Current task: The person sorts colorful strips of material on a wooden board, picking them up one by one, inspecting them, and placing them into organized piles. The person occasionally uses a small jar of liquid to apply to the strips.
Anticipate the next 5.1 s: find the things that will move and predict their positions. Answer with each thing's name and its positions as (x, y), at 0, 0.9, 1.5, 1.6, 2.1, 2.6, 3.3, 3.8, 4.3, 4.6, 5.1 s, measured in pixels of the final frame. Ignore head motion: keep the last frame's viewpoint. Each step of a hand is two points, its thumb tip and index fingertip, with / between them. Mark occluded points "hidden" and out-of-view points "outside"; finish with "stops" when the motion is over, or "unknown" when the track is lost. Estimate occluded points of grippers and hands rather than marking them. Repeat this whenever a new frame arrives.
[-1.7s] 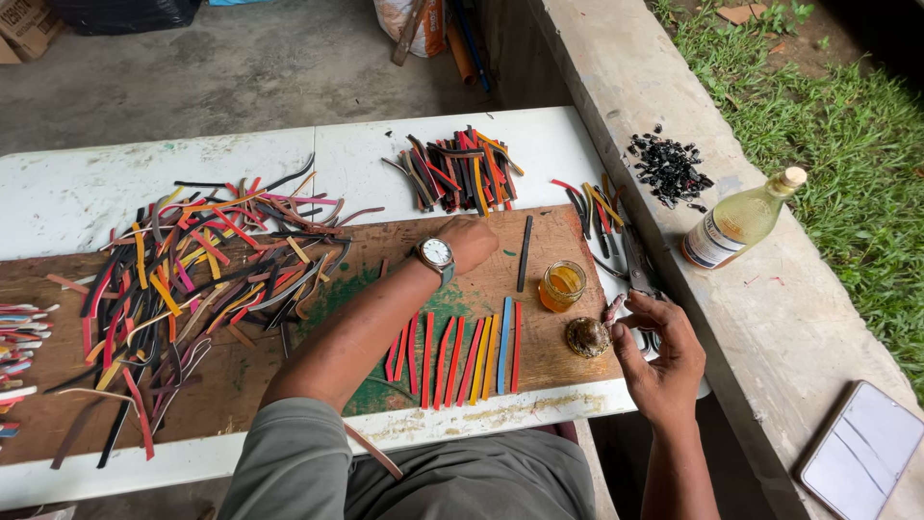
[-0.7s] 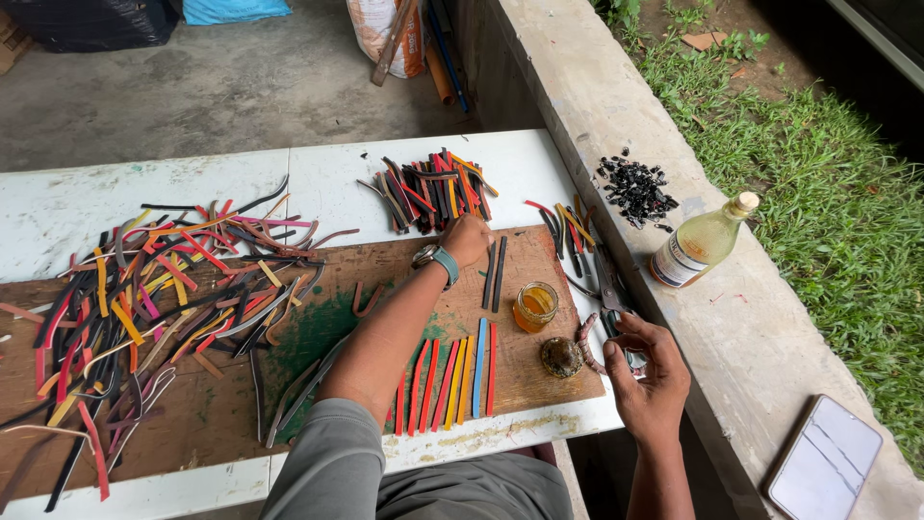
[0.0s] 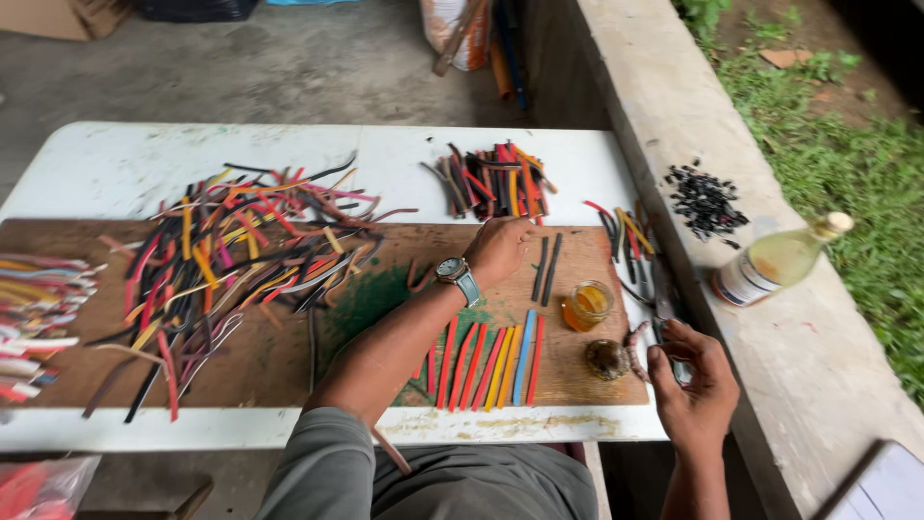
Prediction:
black strip: hidden hidden (368, 191) (384, 217) (449, 307) (495, 372) (488, 388) (482, 366) (483, 365) (483, 335) (503, 327)
left hand: (524, 242)/(533, 231) (367, 231)/(378, 226) (376, 179)/(370, 172) (391, 197)/(385, 193) (451, 295)/(450, 279) (491, 354)/(505, 312) (488, 357)/(504, 318) (479, 345)/(491, 308) (479, 358)/(499, 298) (482, 345)/(484, 298) (489, 355)/(487, 331)
right hand: (653, 348)/(672, 324) (580, 320)/(593, 287) (579, 334)/(589, 303) (587, 334)/(593, 295) (587, 346)/(598, 313) (560, 414)/(533, 331) (522, 425)/(510, 356) (513, 437)/(507, 374) (508, 440)/(501, 379) (494, 393)/(526, 328) (500, 368)/(543, 310)

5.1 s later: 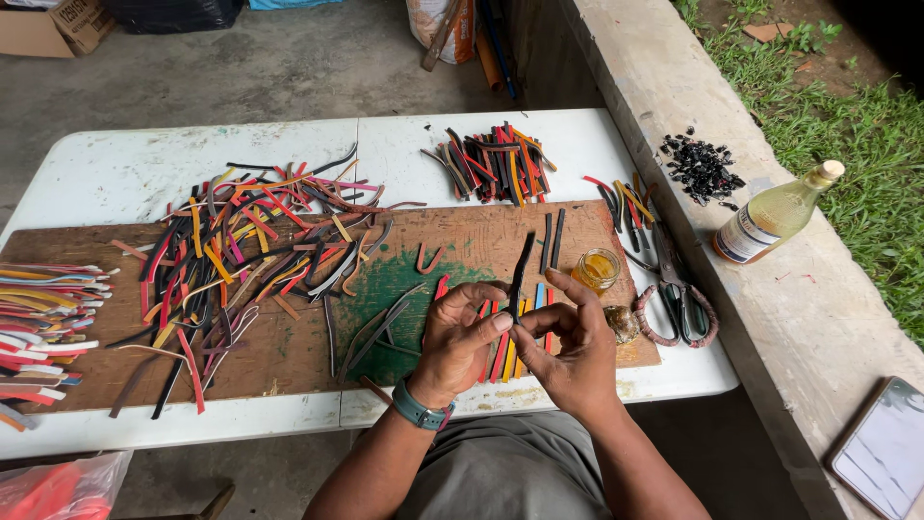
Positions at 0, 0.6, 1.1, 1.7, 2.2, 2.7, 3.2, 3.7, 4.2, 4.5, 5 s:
black strip: (517, 286) (503, 279) (509, 273) (526, 231) (537, 235) (527, 242) stops
bent black strip: hidden hidden hidden hidden hidden hidden hidden hidden hidden (272, 199) (444, 291)
left hand: (502, 321)/(498, 298) (488, 318)/(493, 288) (494, 329)/(501, 276) (513, 258)/(519, 227) (523, 264)/(531, 236) (398, 190)/(397, 185) (351, 220)/(352, 218) (308, 251)/(299, 247) (315, 252)/(311, 251) (281, 189)/(268, 183) (421, 266)/(422, 240)
right hand: (513, 333)/(550, 274) (517, 370)/(519, 311) (521, 377)/(516, 324) (638, 350)/(647, 305) (638, 325)/(649, 296) (629, 307)/(638, 285) (602, 296)/(605, 276) (594, 296)/(595, 271) (598, 290)/(601, 271) (604, 278)/(611, 252) (546, 312)/(537, 269)

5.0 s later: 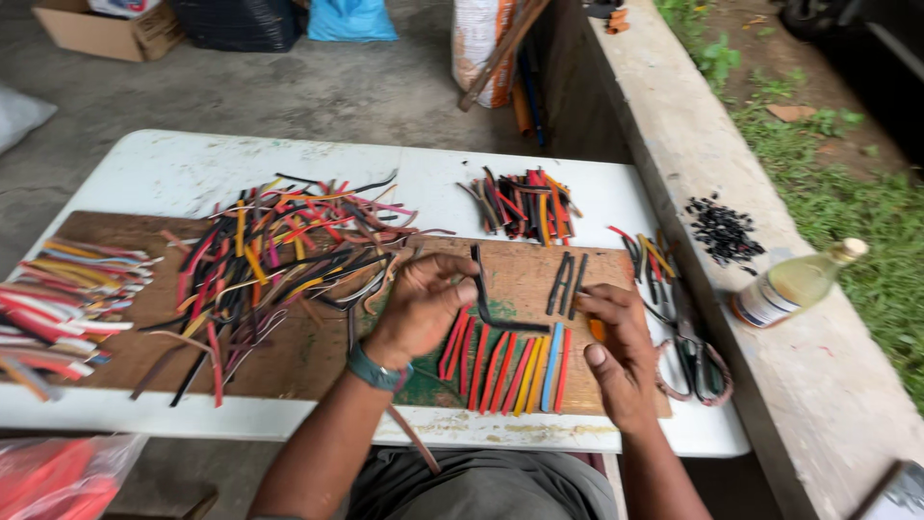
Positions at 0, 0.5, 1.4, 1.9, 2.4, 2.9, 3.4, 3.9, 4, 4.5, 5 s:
bent black strip: (487, 316) (523, 371) (515, 388) (518, 380) (517, 380) (516, 360) (516, 344) (521, 353) (522, 351) (522, 351) (514, 331)
left hand: (469, 289)/(472, 266) (523, 340)/(526, 309) (519, 353)/(528, 323) (518, 345)/(529, 317) (518, 345)/(526, 321) (514, 332)/(516, 307) (508, 345)/(517, 297) (512, 352)/(523, 302) (513, 352)/(524, 304) (512, 350)/(521, 303) (508, 340)/(509, 312)
right hand: (586, 349)/(579, 307) (585, 388)/(564, 323) (568, 399)/(555, 337) (556, 412)/(548, 352) (567, 383)/(557, 321) (561, 373)/(567, 319) (559, 409)/(549, 345) (539, 404)/(536, 346) (539, 400)/(539, 343) (555, 395)/(543, 328) (631, 344)/(638, 315)

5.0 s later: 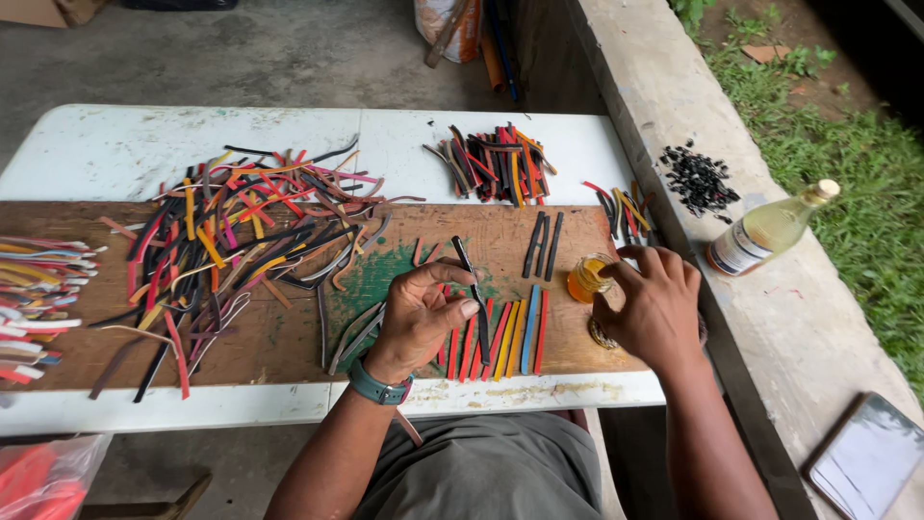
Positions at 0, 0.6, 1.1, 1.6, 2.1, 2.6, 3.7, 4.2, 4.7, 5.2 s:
bent black strip: (479, 299) (487, 308) (494, 306) (483, 296) (489, 276) (490, 275) (519, 247) (514, 249) (516, 252) (511, 241)
left hand: (474, 309)/(473, 281) (480, 308)/(475, 278) (489, 315)/(488, 276) (479, 302)/(474, 273) (486, 320)/(486, 258) (483, 325)/(484, 250) (505, 276)/(526, 227) (506, 259)/(524, 220) (513, 268)/(507, 199) (540, 313)/(545, 307)
right hand: (599, 300)/(605, 271) (589, 292)/(592, 273) (526, 368)/(508, 309) (502, 357)/(522, 291) (516, 366)/(518, 299) (521, 376)/(510, 320) (644, 367)/(630, 322) (685, 355)/(679, 318) (665, 346)/(663, 314) (657, 339)/(649, 275)

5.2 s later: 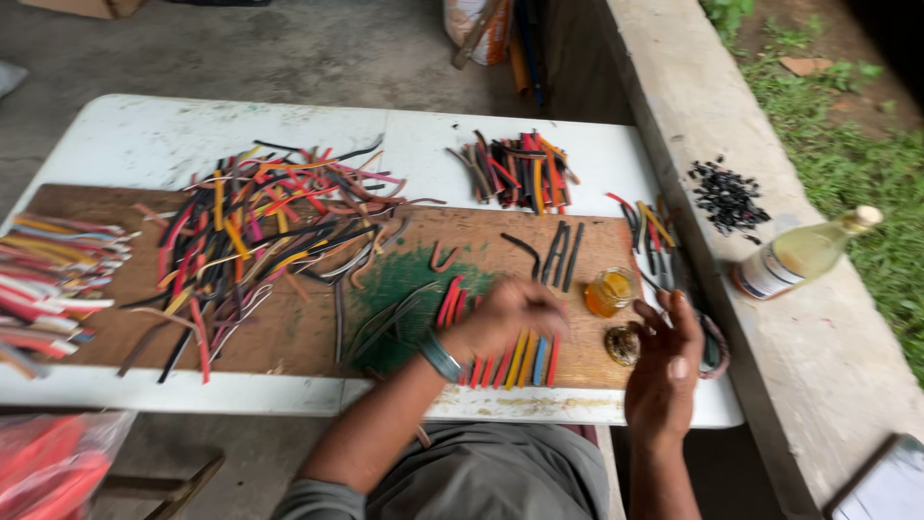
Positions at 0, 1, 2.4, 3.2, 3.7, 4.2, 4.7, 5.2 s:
thin black strip: hidden hidden (520, 328) (533, 338) (528, 336) (530, 327) (536, 319) (532, 312)
left hand: (559, 323)/(564, 317) (365, 226)/(364, 225) (511, 330)/(531, 283) (523, 343)/(548, 294) (521, 339)/(543, 285) (514, 336)/(534, 285) (518, 349)/(544, 277) (518, 345)/(544, 264)
right hand: (679, 362)/(677, 294) (634, 332)/(658, 298) (614, 353)/(607, 299) (585, 380)/(570, 316) (559, 392)/(552, 325) (548, 409)/(538, 344) (547, 405)/(542, 345) (530, 439)/(525, 387)

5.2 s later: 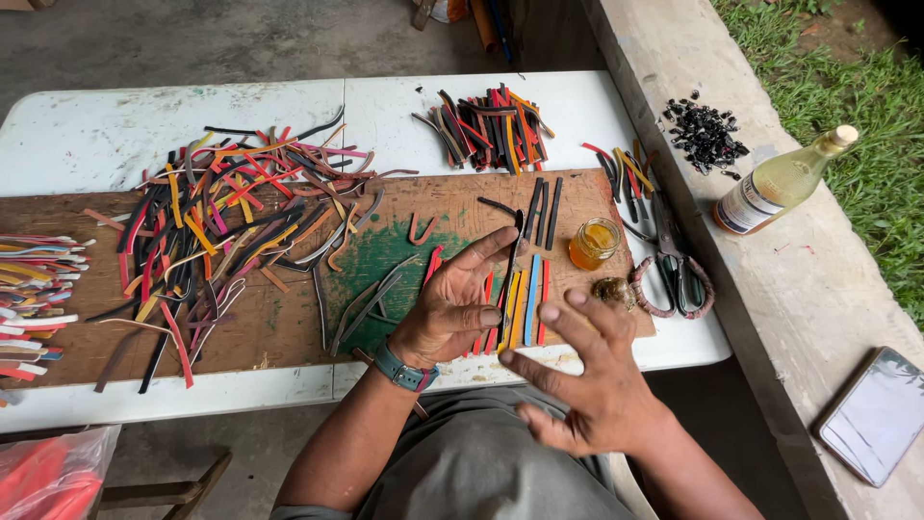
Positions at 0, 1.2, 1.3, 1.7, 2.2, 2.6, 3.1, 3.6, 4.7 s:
bent black strip: (510, 212) (493, 205) (508, 201) (518, 227) (511, 214) stops
thin black strip: (508, 283) (474, 234) (483, 232) (508, 215) (502, 219) stops
dark gray strip: hidden hidden hidden hidden hidden hidden hidden (276, 176) (525, 297)
left hand: (497, 318)/(516, 232) (472, 256)/(471, 202) (481, 254)/(482, 202) (505, 228)/(511, 192) (475, 230)/(471, 202) (343, 200)/(336, 198) (290, 209)/(291, 204) (284, 172)/(274, 167) (511, 297)/(524, 258)
right hand: (519, 410)/(509, 359) (499, 206)/(497, 147) (510, 200)/(513, 143) (523, 194)/(524, 152) (517, 183)/(523, 140) (568, 208)/(576, 171) (623, 260)/(624, 246) (611, 266)/(609, 247) (566, 343)/(550, 272)

